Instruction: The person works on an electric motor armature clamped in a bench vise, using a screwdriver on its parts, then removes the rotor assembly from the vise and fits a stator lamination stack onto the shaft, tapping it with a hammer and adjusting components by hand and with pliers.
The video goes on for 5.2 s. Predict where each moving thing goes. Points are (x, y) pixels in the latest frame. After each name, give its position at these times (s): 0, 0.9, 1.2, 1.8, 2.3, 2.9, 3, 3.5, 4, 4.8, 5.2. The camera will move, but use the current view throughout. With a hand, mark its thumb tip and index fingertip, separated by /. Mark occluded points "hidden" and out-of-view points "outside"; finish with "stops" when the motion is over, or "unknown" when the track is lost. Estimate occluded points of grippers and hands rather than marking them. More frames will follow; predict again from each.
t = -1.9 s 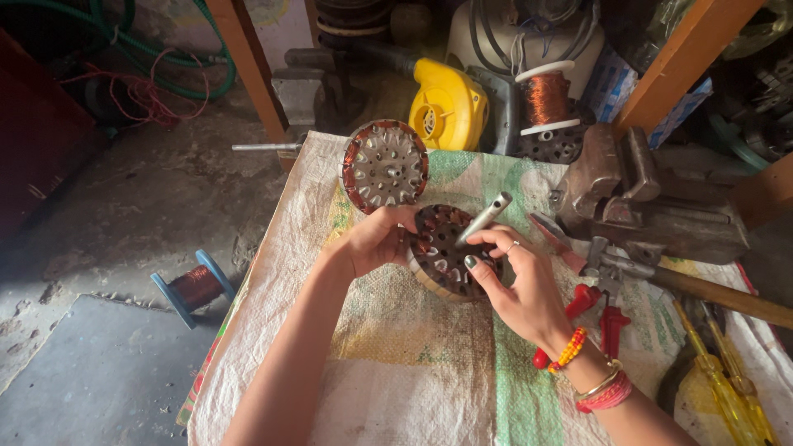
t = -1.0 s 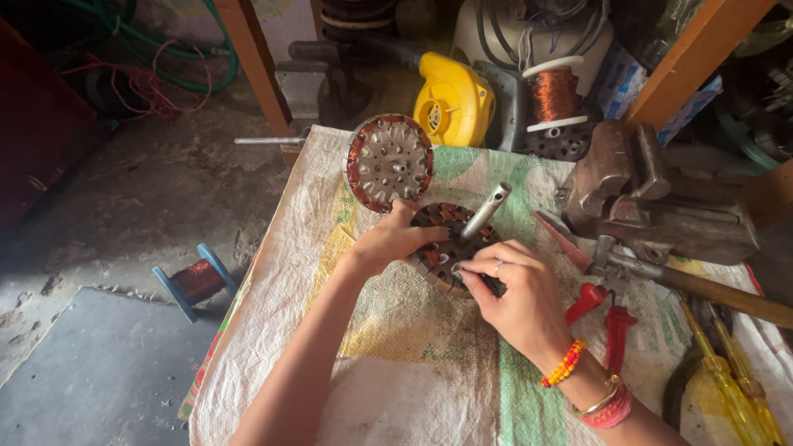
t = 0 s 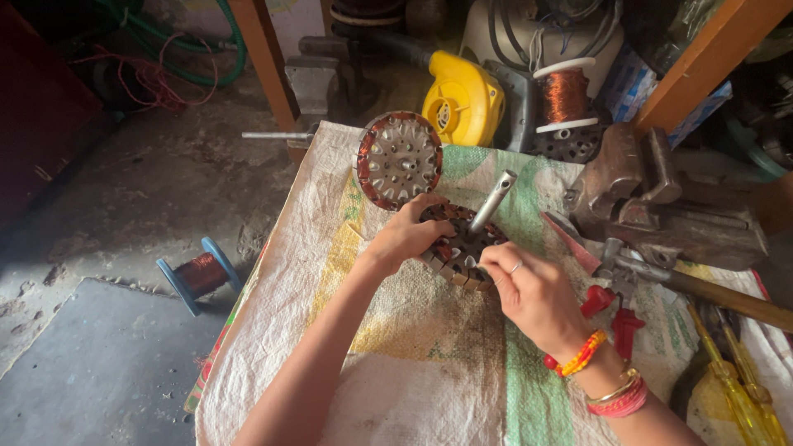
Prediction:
left hand: (451, 230)/(445, 200) (442, 223)/(440, 206) (442, 224)/(438, 205) (439, 224)/(436, 205) (439, 223)/(439, 206) (440, 223)/(439, 207) (440, 223)/(438, 208) (440, 224)/(438, 207) (436, 223)/(435, 207) (444, 224)/(436, 207) (447, 225)/(438, 203)
right hand: (488, 266)/(488, 257) (500, 306)/(521, 303) (547, 262)/(570, 257) (507, 318)/(521, 306) (523, 293)/(528, 280) (493, 287)/(503, 274) (489, 293)/(499, 283) (565, 239)/(581, 240) (687, 181)/(693, 176) (488, 259)/(489, 253) (677, 191)/(665, 189)

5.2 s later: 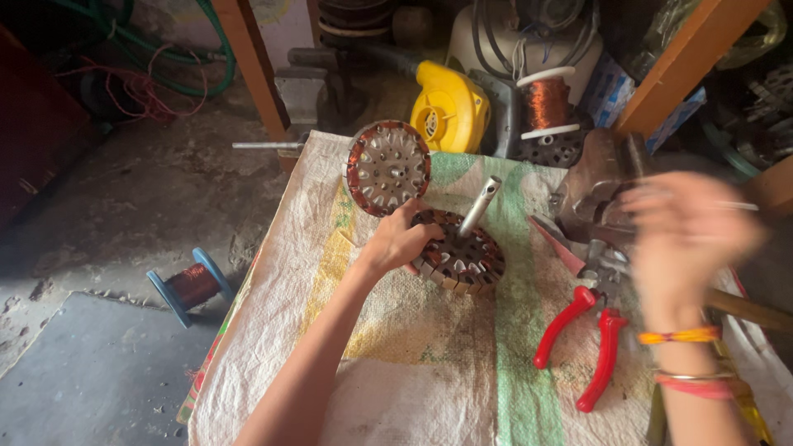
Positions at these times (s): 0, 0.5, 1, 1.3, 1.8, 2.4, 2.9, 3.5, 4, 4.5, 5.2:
slotted motor stator with steel shaft: (457, 249) (461, 249) (464, 247) (460, 249) (453, 249) (454, 248) (456, 250) (454, 248) (461, 248) (467, 248) (455, 231)
red-handled cutting pliers: (596, 311) (596, 311) (630, 256) (532, 252) (539, 256) (529, 273) (534, 259) (533, 262) (542, 261) stops
left hand: (437, 230)/(429, 208) (440, 229)/(431, 210) (442, 230)/(432, 211) (436, 232)/(427, 213) (430, 232)/(427, 216) (435, 237)/(421, 211) (437, 235)/(424, 211) (434, 233)/(423, 214) (447, 227)/(421, 213) (471, 230)/(467, 182) (435, 211)/(428, 204)
right hand: (657, 192)/(646, 190) (556, 316)/(633, 275) (626, 289)/(594, 246) (546, 265)/(527, 244) (556, 281)/(542, 231) (539, 286)/(524, 264) (535, 272)/(533, 235) (534, 280)/(537, 245) (550, 264)/(546, 249) (545, 266)/(549, 245) (550, 275)/(546, 241)

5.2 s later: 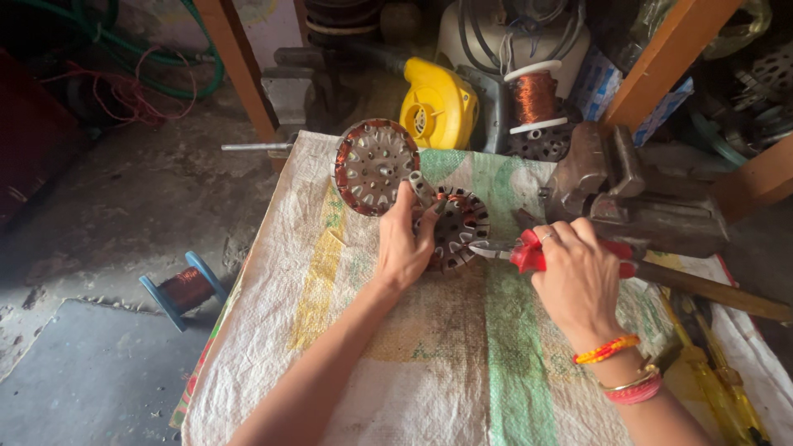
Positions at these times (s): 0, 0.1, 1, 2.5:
red-handled cutting pliers: (533, 251) (533, 255) (537, 249) (564, 297)
left hand: (428, 209)/(420, 201) (430, 210)/(423, 198) (446, 218)/(436, 203) (447, 220)/(438, 204)
right hand: (543, 269)/(539, 236) (543, 269)/(533, 239) (552, 264)/(541, 227) (476, 244)/(473, 239)

